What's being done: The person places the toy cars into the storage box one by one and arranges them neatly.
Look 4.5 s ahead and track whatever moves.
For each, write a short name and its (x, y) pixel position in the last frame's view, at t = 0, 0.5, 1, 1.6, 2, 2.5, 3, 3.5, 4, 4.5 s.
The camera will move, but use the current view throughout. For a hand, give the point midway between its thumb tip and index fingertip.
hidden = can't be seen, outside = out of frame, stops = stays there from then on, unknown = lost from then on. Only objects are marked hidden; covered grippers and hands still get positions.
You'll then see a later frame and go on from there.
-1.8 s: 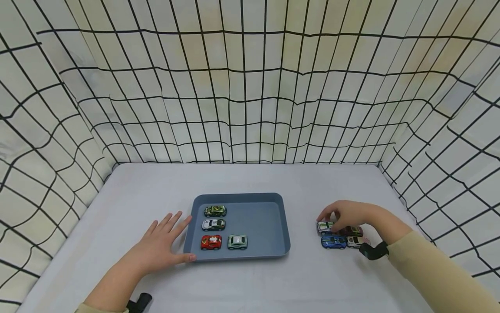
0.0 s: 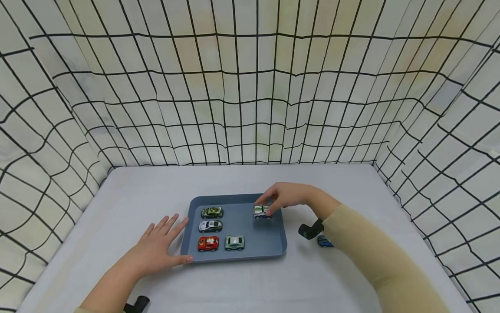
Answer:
white, green and navy striped toy car: (263, 211) (243, 216) (238, 223) stops
right hand: (250, 210) (230, 214) (224, 221) (223, 220) (227, 214) (262, 211) (305, 220) (316, 236) (316, 240) (312, 234)

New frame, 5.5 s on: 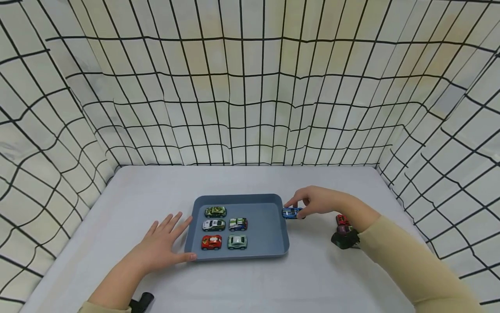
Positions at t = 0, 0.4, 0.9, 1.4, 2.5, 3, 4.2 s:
blue toy car: (293, 213) (274, 209) (251, 204) (240, 205) (238, 211) stops
right hand: (280, 212) (262, 208) (238, 203) (227, 205) (226, 209) (228, 205) (298, 209)

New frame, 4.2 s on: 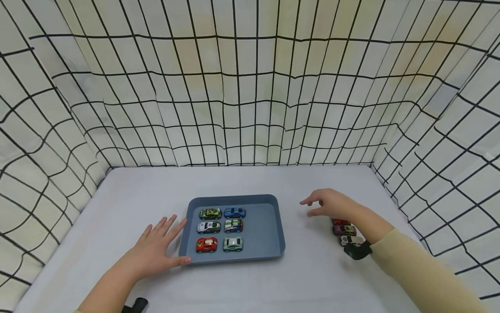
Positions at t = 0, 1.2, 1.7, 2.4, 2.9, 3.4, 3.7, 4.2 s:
dark red toy car: (341, 222) (341, 218) (341, 217) (327, 208) (298, 211) (271, 217) (264, 224) (260, 238)
right hand: (294, 209) (329, 219) (328, 218) (314, 208) (286, 210) (259, 216) (251, 223) (245, 238)

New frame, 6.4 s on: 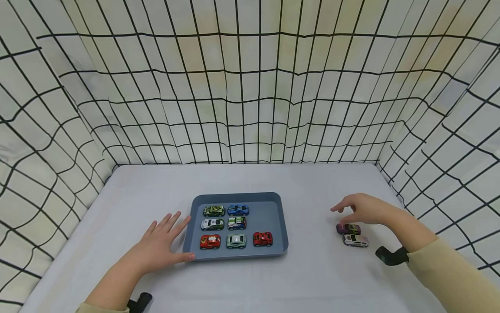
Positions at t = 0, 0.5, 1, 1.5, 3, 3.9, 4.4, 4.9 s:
purple and yellow toy car: (348, 229) (348, 229) (348, 227) (345, 223) (272, 211) (261, 221) stops
right hand: (325, 218) (333, 226) (333, 229) (330, 224) (259, 210) (247, 220) (246, 215) (252, 212)

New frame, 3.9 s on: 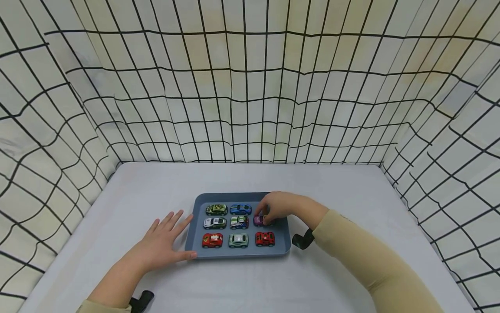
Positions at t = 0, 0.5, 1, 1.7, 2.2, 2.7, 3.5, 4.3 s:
white and pink toy car: (359, 242) (359, 242) (359, 242) (359, 242) (359, 242) (359, 241) (357, 242) (340, 228)
right hand: (249, 219) (249, 214) (255, 211) (312, 218) (331, 226) (343, 240) (342, 242) (325, 228)

